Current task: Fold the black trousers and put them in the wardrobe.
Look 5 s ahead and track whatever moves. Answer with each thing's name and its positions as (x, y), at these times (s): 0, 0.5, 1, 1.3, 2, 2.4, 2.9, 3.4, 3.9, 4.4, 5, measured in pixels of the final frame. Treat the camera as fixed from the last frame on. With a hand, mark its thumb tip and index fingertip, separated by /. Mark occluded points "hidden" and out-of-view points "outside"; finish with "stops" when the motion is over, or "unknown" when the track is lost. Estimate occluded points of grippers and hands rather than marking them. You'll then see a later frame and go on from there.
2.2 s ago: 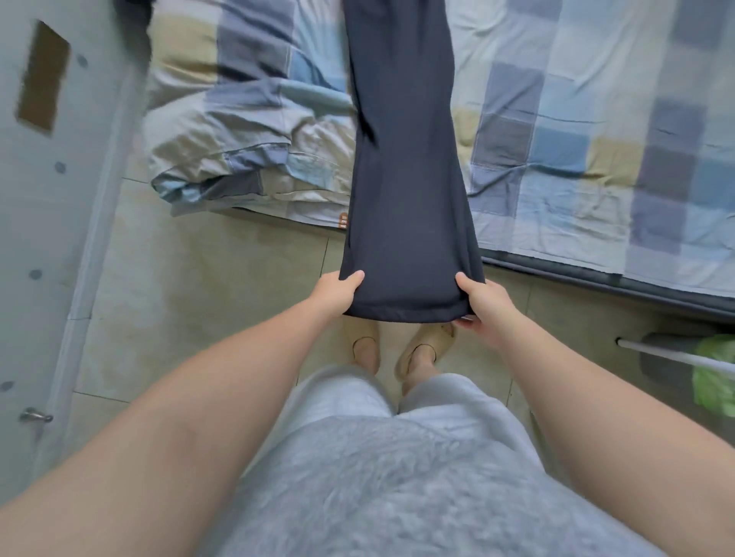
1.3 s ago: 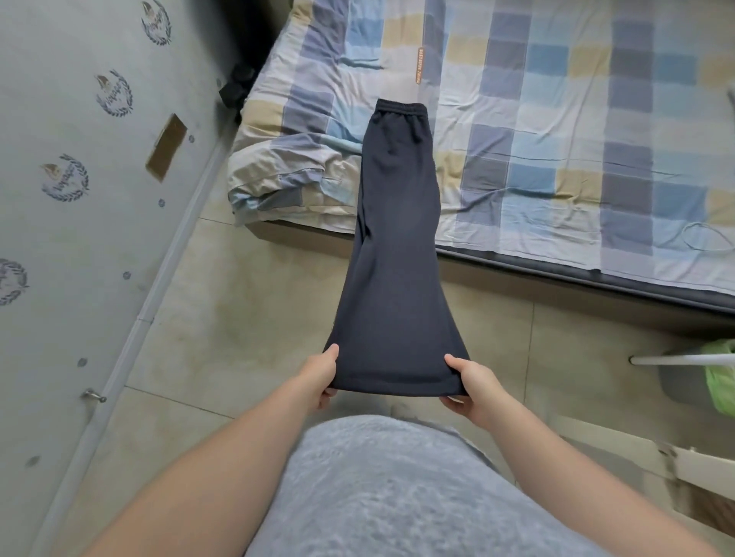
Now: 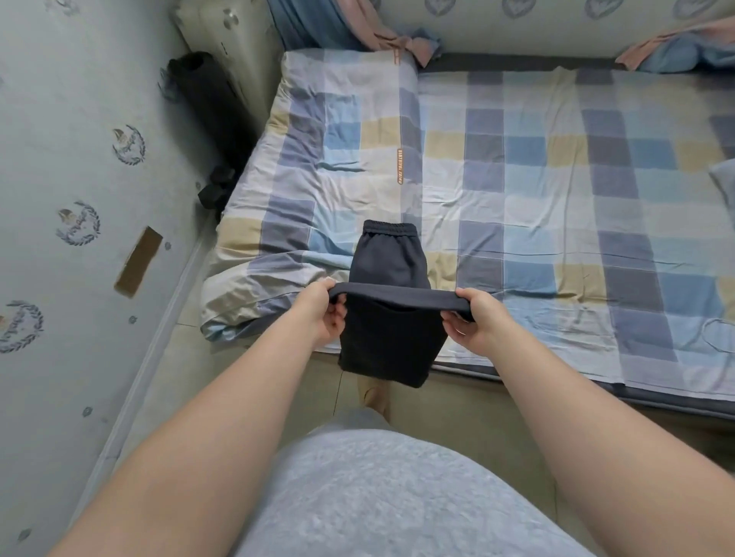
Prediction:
black trousers: (393, 312) (387, 273) (391, 262) (391, 262) (388, 283) (388, 284) (394, 279) (397, 231) (399, 228) (394, 248) (395, 247)
left hand: (338, 285)/(343, 291) (356, 228)/(360, 229) (373, 225)/(382, 235) (373, 280)/(380, 285) (360, 351)/(341, 348) (361, 362)/(359, 364) (362, 358)/(356, 366) (360, 266)/(360, 274) (365, 212)/(370, 214) (387, 255)/(384, 241) (387, 246)/(356, 233)
right hand: (453, 294)/(452, 299) (428, 233)/(428, 236) (422, 230)/(417, 238) (424, 278)/(418, 284) (417, 355)/(421, 349) (413, 361)/(416, 361) (437, 365)/(437, 369) (456, 286)/(450, 288) (440, 229)/(435, 227) (408, 263)/(414, 248) (416, 258)/(419, 265)

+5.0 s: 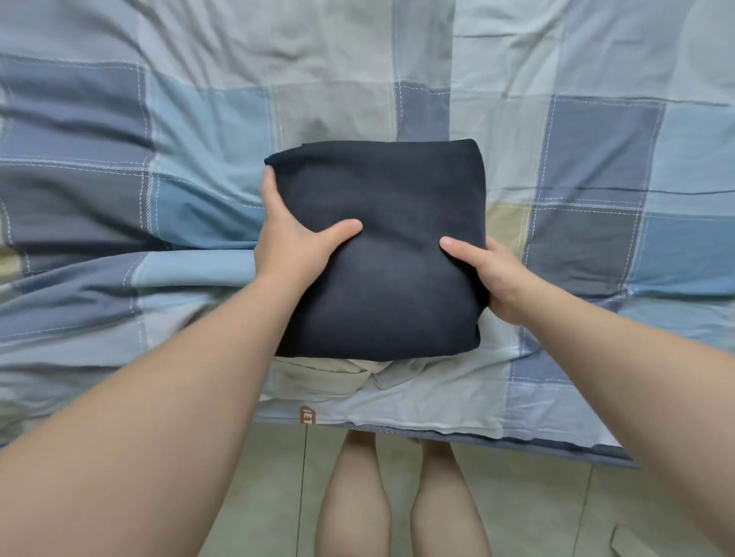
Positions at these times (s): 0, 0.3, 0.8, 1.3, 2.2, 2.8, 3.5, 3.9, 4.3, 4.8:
black trousers: (381, 248) (382, 267) (384, 379) outside hidden hidden hidden hidden hidden outside
left hand: (361, 221)/(277, 172) (344, 245)/(330, 229) (337, 336)/(335, 340) (298, 549)/(280, 526) unknown
right hand: (438, 245)/(441, 237) (445, 258)/(440, 256) (454, 355)/(437, 372) outside unknown

